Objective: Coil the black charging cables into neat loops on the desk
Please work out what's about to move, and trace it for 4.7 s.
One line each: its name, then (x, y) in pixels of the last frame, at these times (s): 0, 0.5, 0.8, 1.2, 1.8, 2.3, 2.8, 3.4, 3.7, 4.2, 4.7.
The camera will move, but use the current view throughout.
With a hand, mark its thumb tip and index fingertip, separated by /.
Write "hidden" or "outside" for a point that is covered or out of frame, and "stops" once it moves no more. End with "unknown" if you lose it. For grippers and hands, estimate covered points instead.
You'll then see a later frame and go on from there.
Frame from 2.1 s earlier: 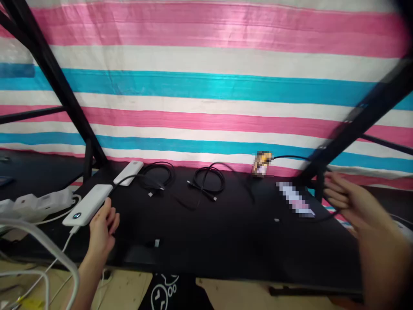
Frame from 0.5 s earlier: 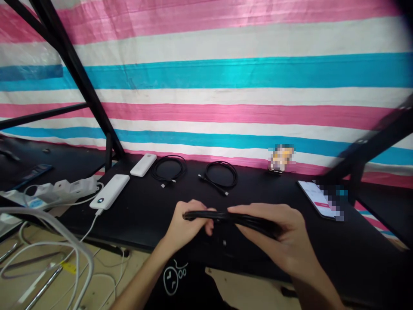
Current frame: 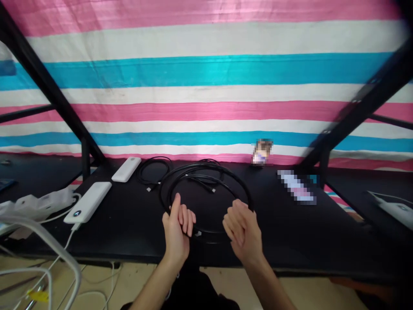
black charging cable: (206, 196) (201, 209) (216, 230) (222, 244) (213, 223) (201, 201) (209, 170) (207, 173) stops
black charging cable: (156, 171) (156, 171) (156, 171) (156, 171) (156, 171) (156, 171) (156, 171) (157, 174) (162, 190) (177, 207) (187, 187)
left hand: (181, 193)/(179, 224) (190, 205)/(191, 210) (203, 208)/(190, 231) (209, 233)/(195, 236) (198, 212)/(181, 225) (191, 200)/(189, 213) (201, 171)/(200, 175) (172, 180)/(167, 175) (178, 194)/(180, 194) (204, 234)/(203, 231) (147, 197)/(155, 208)
right hand: (235, 195)/(242, 217) (224, 219)/(230, 238) (225, 215)/(222, 201) (238, 217)/(248, 245) (229, 216)/(235, 231) (222, 195)/(223, 213) (221, 169)/(220, 174) (228, 170)/(231, 167) (229, 162)/(224, 165) (183, 212)/(182, 190) (231, 206)/(216, 199)

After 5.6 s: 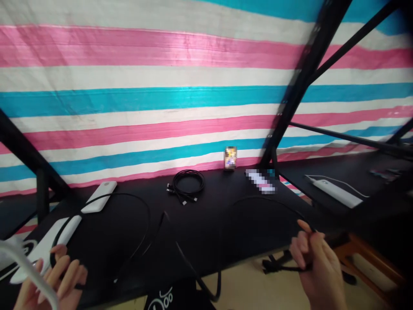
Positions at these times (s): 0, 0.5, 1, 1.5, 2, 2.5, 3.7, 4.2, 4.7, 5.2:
black charging cable: (184, 241) (206, 267) (222, 257) (214, 218) (201, 223) (181, 205) (197, 230) (197, 207) (187, 189) (191, 179)

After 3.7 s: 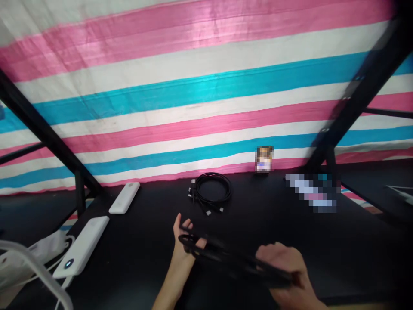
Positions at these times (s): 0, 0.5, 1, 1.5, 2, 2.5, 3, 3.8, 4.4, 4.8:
black charging cable: (212, 189) (212, 189) (212, 189) (212, 189) (212, 189) (212, 189) (212, 189) (212, 189) (184, 192) (156, 196)
black charging cable: (229, 258) (230, 236) (213, 202) (216, 185) (208, 187) (200, 188) (200, 188) (200, 188) (184, 188) (156, 193)
black charging cable: (213, 192) (213, 192) (213, 192) (213, 192) (213, 192) (213, 192) (213, 192) (213, 192) (186, 194) (157, 199)
left hand: (205, 234)/(181, 214) (193, 238)/(203, 219) (196, 197)/(194, 219) (205, 184)/(198, 181) (198, 189)/(191, 184) (180, 196)/(176, 191) (180, 198)/(176, 191) (179, 195)/(175, 189) (192, 205)/(188, 201) (163, 203)/(161, 201)

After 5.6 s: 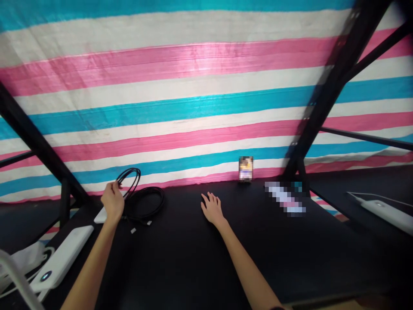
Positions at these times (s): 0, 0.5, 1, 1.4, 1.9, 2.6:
black charging cable: (127, 183) (184, 226) (191, 245) (180, 240) (195, 243) (214, 246)
left hand: (115, 184)/(120, 186) (191, 238)/(193, 234) (167, 239)/(165, 226) (147, 245)/(150, 228) (178, 235)/(180, 217) (191, 231)/(189, 230)

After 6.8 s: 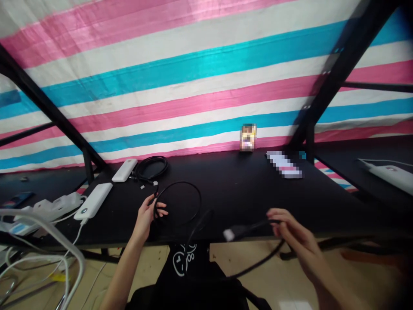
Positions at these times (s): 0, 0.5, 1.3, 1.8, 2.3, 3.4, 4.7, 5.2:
black charging cable: (197, 224) (202, 217) (200, 217) (202, 204) (209, 206) (204, 209) (209, 196) (205, 224)
left hand: (161, 199)/(158, 195) (178, 192)/(177, 189) (185, 196)/(182, 198) (188, 187)/(189, 192) (197, 191)/(191, 186) (182, 191)/(185, 201) (187, 195)/(182, 194) (176, 203)/(179, 202)
right hand: (277, 224)/(270, 221) (228, 205)/(225, 211) (221, 195)/(219, 191) (227, 184)/(227, 178) (216, 190)/(214, 191) (232, 189)/(227, 185) (218, 194)/(221, 187) (219, 230)/(211, 218)

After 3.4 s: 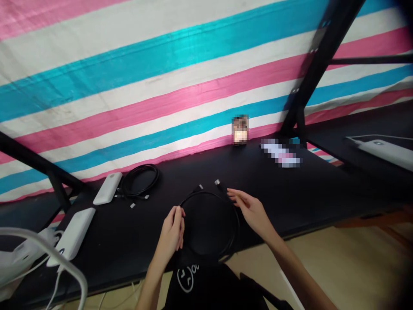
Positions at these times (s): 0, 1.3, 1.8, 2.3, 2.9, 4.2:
black charging cable: (208, 224) (214, 213) (218, 263) (221, 306) outside (192, 177)
left hand: (180, 208)/(185, 218) (187, 218)/(181, 213) (176, 237)/(179, 227) (179, 245)/(187, 224) (201, 287)/(202, 308) (178, 190)/(172, 178)
right hand: (236, 194)/(229, 189) (226, 212)/(225, 199) (244, 282)/(230, 268) outside (260, 278)/(253, 230) (204, 169)/(205, 175)

